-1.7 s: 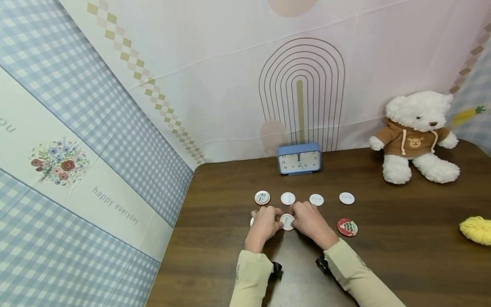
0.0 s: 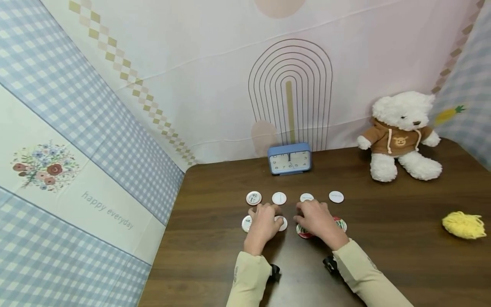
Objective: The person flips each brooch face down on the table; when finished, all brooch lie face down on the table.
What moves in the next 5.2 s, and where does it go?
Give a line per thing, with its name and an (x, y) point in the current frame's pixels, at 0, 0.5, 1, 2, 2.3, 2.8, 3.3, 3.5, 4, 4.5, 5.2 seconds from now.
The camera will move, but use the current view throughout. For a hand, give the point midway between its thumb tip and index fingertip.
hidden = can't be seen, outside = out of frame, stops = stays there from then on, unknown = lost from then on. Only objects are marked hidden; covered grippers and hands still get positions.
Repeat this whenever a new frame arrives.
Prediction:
left hand: (283, 218) (297, 222) (302, 231) (305, 226) stops
right hand: (298, 217) (308, 224) (310, 233) (314, 230) (314, 224) stops

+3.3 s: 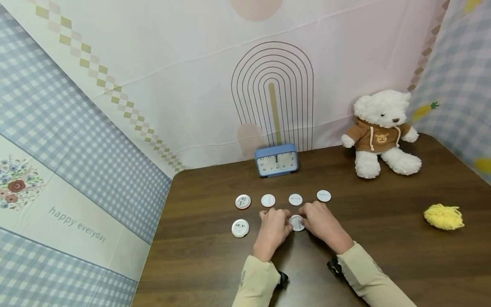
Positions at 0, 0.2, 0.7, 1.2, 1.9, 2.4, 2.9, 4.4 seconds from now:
left hand: (291, 225) (294, 225) (294, 224) (294, 225) (294, 225) (294, 226) (297, 222) (325, 224)
right hand: (302, 219) (304, 220) (305, 220) (305, 221) (304, 221) (306, 219) (311, 216) (331, 225)

